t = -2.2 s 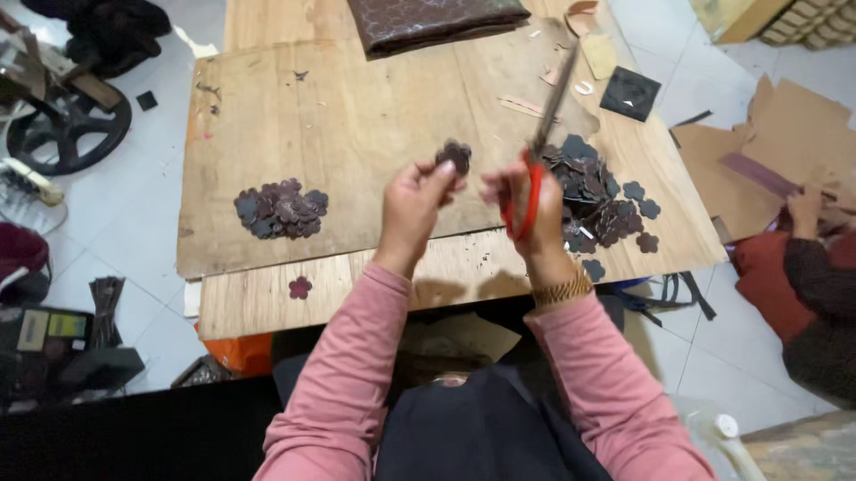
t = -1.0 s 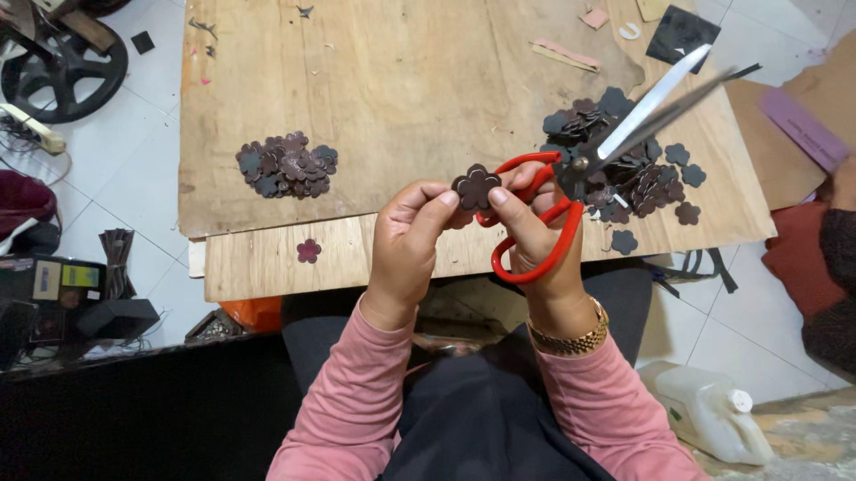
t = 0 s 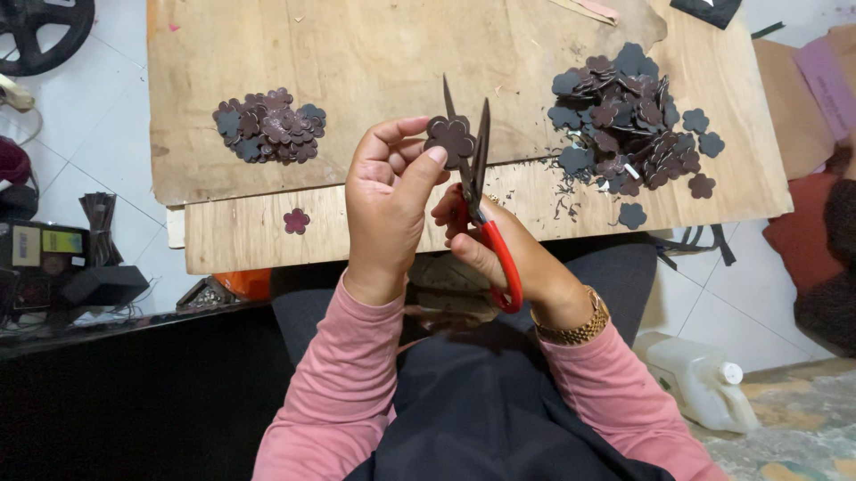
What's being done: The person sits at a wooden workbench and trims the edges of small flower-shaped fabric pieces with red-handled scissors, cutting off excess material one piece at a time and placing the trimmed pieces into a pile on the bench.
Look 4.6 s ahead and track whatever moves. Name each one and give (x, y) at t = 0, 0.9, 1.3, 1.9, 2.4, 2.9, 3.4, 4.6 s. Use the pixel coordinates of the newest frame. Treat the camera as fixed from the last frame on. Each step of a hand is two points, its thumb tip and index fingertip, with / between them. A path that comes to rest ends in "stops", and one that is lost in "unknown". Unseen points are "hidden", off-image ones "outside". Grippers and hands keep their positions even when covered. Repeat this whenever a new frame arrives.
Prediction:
red-handled scissors: (472, 198) (458, 198) (456, 195) (460, 194) (462, 193) (465, 196) (463, 209) (455, 214)
dark brown flower-shaped fabric piece: (451, 140) (448, 147) (445, 146) (446, 147) (447, 143) (450, 147) (432, 149) (440, 168)
left hand: (434, 153)/(423, 125) (436, 162)/(413, 132) (435, 161)/(410, 131) (433, 159)/(404, 126) (438, 156)/(430, 151) (440, 167)/(443, 175) (421, 163)/(422, 168) (429, 181)/(429, 185)
right hand: (455, 247)/(438, 216) (449, 237)/(425, 204) (459, 229)/(438, 230) (464, 225)/(442, 227) (471, 218)/(446, 238) (475, 226)/(449, 240) (476, 239)/(447, 251) (473, 249)/(440, 255)

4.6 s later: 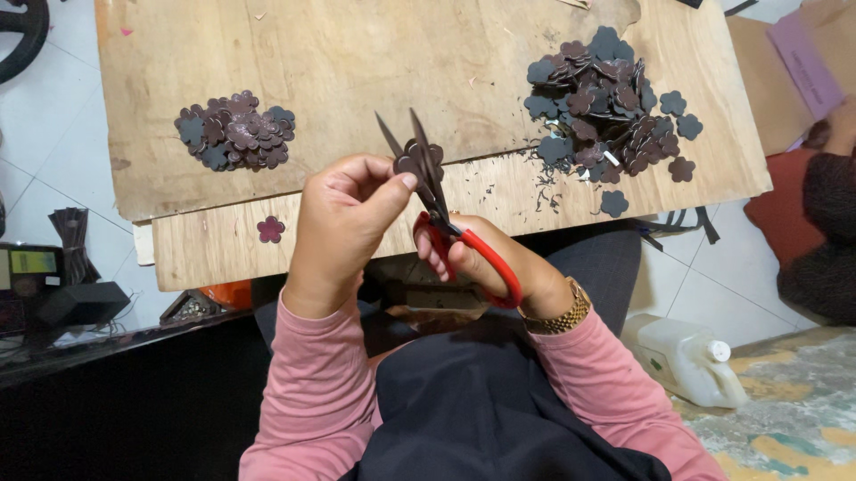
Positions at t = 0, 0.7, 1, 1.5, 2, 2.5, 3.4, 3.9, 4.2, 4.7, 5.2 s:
red-handled scissors: (439, 214) (547, 164) (509, 177) (434, 216) (438, 213) (440, 209) (437, 206) (435, 213) (443, 198) (441, 206) (440, 205)
dark brown flower-shaped fabric piece: (420, 163) (451, 180) (447, 160) (407, 149) (419, 155) (421, 151) (412, 152) (406, 162) (422, 145) stops
left hand: (409, 178)/(409, 182) (443, 197)/(446, 189) (431, 169)/(429, 163) (392, 158)/(386, 157) (406, 166)/(397, 165) (413, 166)/(391, 152) (406, 167)/(372, 144) (401, 175)/(367, 150) (410, 173)/(405, 159) (416, 171)/(421, 171) (414, 170)/(419, 171)
right hand: (459, 253)/(425, 259) (473, 189)/(483, 171) (450, 215)/(461, 197) (413, 267)/(407, 237) (412, 262)/(412, 237) (412, 258)/(413, 228) (433, 239)/(424, 240) (432, 243)/(436, 254) (444, 231)/(435, 247) (438, 245)/(427, 247) (440, 233)/(430, 243)

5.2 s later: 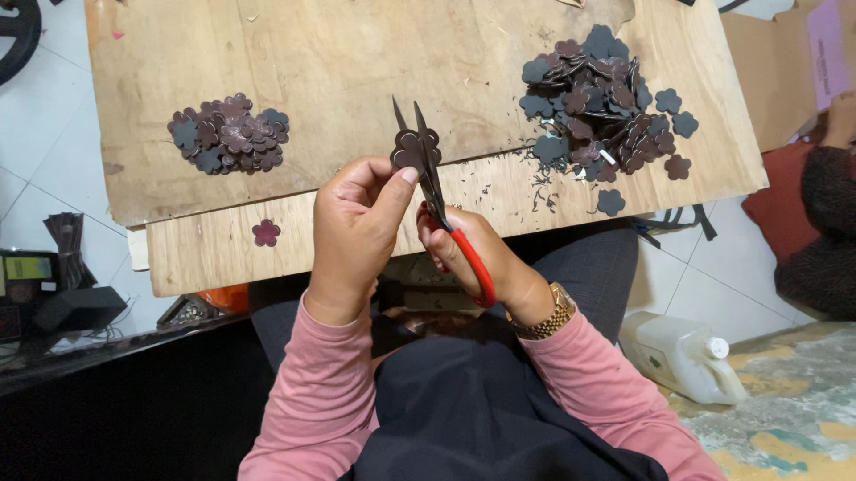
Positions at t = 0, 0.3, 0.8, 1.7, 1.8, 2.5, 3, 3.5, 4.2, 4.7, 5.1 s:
red-handled scissors: (435, 207) (434, 220) (432, 233) (431, 241) (431, 241) (430, 238) (428, 233) (429, 230) (431, 234) (431, 224) (538, 168)
dark brown flower-shaped fabric piece: (416, 152) (398, 151) (402, 180) (405, 192) (405, 192) (403, 189) (405, 186) (410, 178) (416, 187) (407, 172) (460, 183)
left hand: (409, 173)/(413, 173) (395, 172)/(400, 174) (393, 194)/(393, 202) (392, 204)/(392, 212) (392, 204)/(392, 214) (390, 202)/(390, 212) (395, 202)/(395, 212) (393, 193)/(395, 204) (398, 202)/(400, 212) (399, 188)/(404, 191) (446, 202)/(450, 197)
right hand: (435, 235)/(427, 245) (446, 259)/(426, 267) (438, 274)/(424, 267) (454, 279)/(429, 283) (452, 281)/(430, 282) (454, 273)/(441, 278) (449, 275)/(425, 275) (450, 274)/(420, 266) (452, 276)/(423, 272) (439, 274)/(422, 252) (468, 199)/(474, 192)

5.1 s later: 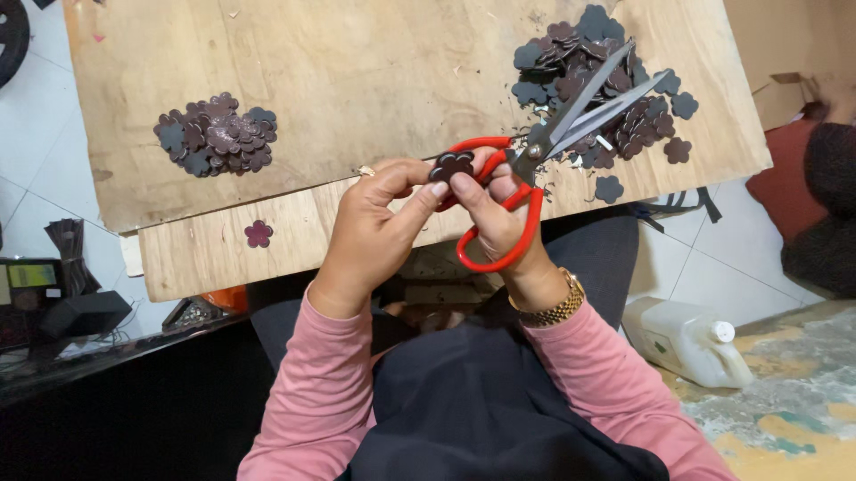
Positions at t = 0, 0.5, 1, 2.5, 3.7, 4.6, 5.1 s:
red-handled scissors: (534, 151) (524, 154) (511, 156) (443, 201) (447, 194) (442, 200) (528, 149)
dark brown flower-shaped fabric piece: (452, 168) (437, 164) (420, 151) (427, 145) (443, 151) (436, 158) (459, 170)
left hand: (437, 188)/(441, 183) (433, 172)/(445, 172) (411, 160)/(423, 144) (413, 169)/(409, 161) (425, 176)/(428, 167) (417, 166)/(413, 161) (440, 180)/(439, 178)
right hand: (461, 185)/(467, 178) (455, 188)/(474, 176) (452, 191)/(468, 183) (416, 252)/(417, 224) (420, 243)/(423, 214) (428, 247)/(422, 224) (463, 180)/(455, 171)

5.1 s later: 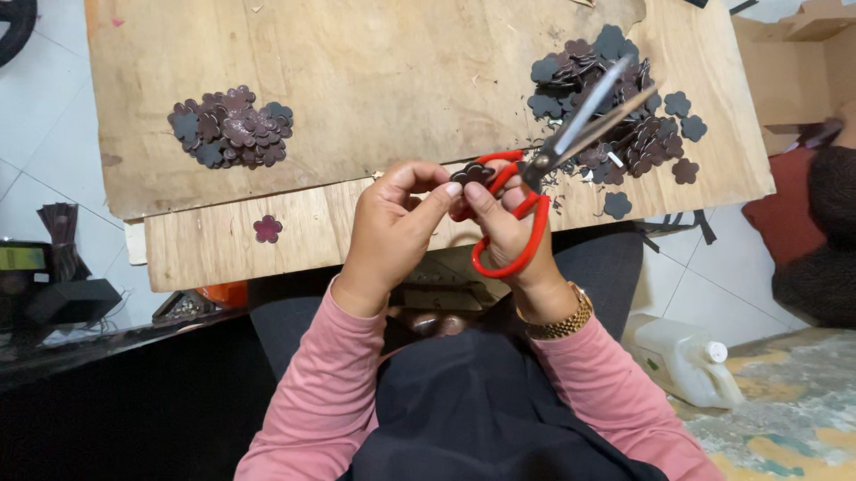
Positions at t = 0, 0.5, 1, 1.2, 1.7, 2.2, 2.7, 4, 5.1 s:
red-handled scissors: (542, 162) (529, 173) (506, 170) (461, 196) (453, 210) (459, 207) (460, 201) (461, 202) (454, 224)
dark brown flower-shaped fabric piece: (472, 178) (459, 178) (422, 162) (416, 157) (435, 157) (443, 158) (446, 155) (449, 156) (438, 176)
left hand: (453, 187)/(452, 184) (446, 175)/(451, 174) (418, 167)/(419, 157) (406, 163)/(410, 151) (427, 174)/(414, 149) (435, 173)/(414, 145) (434, 172)/(418, 150) (434, 173)/(437, 176) (426, 187)/(425, 193)
right hand: (475, 188)/(468, 179) (466, 207)/(478, 187) (456, 210)/(469, 198) (430, 247)/(434, 213) (432, 253)/(424, 229) (433, 250)/(438, 235) (449, 227)/(441, 228) (464, 239)/(444, 236) (453, 261)/(447, 257)

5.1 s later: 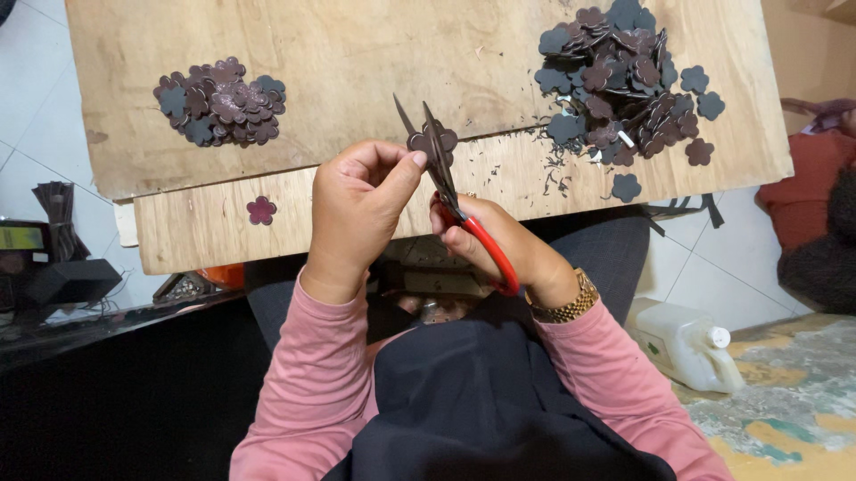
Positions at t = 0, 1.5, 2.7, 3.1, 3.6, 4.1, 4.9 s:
red-handled scissors: (448, 198) (517, 156) (468, 177) (449, 193) (455, 187) stops
dark brown flower-shaped fabric piece: (432, 144) (451, 140) (435, 132) (432, 132) (443, 128) stops
left hand: (418, 157)/(417, 164) (437, 161)/(443, 157) (421, 147)/(414, 136) (420, 146)/(412, 140) (430, 147)/(421, 141) (427, 147)/(419, 140) (429, 151)/(429, 149)
right hand: (446, 237)/(441, 234) (469, 188)/(474, 178) (432, 221)/(432, 204) (421, 243)/(422, 212) (421, 228)/(433, 209) (442, 208)/(438, 216) (449, 211)/(439, 222)

